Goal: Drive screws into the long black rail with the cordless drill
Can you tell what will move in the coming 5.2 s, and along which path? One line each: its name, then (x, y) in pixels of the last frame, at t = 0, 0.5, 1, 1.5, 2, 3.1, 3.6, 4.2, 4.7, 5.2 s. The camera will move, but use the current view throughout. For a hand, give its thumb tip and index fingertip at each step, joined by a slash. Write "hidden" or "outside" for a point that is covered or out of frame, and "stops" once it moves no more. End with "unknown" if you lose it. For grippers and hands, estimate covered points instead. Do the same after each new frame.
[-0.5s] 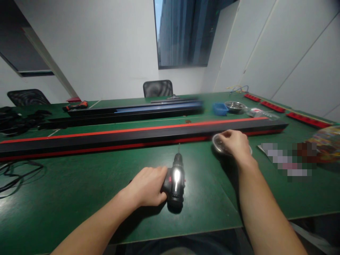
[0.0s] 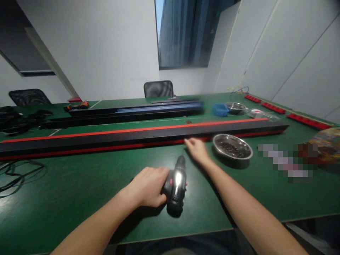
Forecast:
black and silver cordless drill: (175, 186) (175, 186) (175, 185) (175, 185) (175, 185) (175, 177) (176, 177) (175, 183) (174, 186) (174, 186)
right hand: (185, 139)/(185, 146) (182, 141)/(183, 148) (184, 140)/(183, 149) (186, 137)/(182, 145) (185, 138)/(183, 145) (224, 138)/(231, 143) (222, 143)/(229, 145) (223, 148)/(228, 147) (193, 137)/(193, 138) (183, 143)/(183, 145)

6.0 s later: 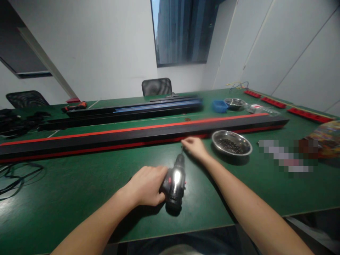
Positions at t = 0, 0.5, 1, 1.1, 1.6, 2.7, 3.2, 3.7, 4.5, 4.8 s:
black and silver cordless drill: (173, 184) (173, 184) (174, 184) (174, 184) (174, 183) (175, 175) (173, 180) (173, 183) stops
right hand: (182, 142)/(182, 144) (184, 142)/(183, 145) (184, 142)/(182, 145) (183, 142)/(182, 145) (184, 142)/(181, 144) (223, 144)/(225, 143) (223, 145)/(227, 145) (188, 137)/(188, 137) (182, 142)/(181, 142) (182, 142)/(182, 143)

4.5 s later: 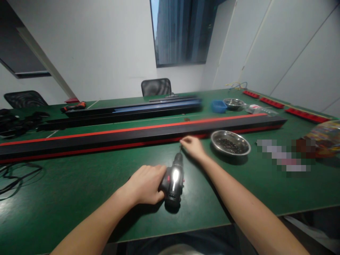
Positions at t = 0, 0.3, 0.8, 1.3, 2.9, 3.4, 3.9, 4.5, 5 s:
black and silver cordless drill: (172, 182) (172, 182) (172, 182) (172, 182) (173, 175) (173, 181) (173, 181) (173, 184) (173, 184)
right hand: (181, 141)/(181, 142) (182, 142)/(181, 143) (182, 141)/(181, 142) (183, 139)/(181, 144) (218, 142)/(223, 143) unknown

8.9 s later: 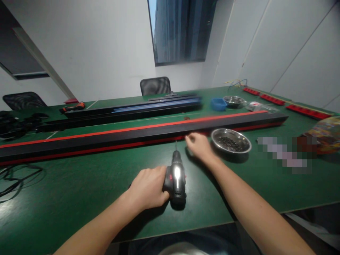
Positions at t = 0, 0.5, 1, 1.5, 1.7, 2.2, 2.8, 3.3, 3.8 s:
right hand: (186, 137)/(187, 141) (218, 129)/(222, 134) (222, 142)/(227, 141) (223, 141)/(227, 142) (225, 140)/(225, 140) (186, 140)/(184, 142) (185, 142)/(183, 146) stops

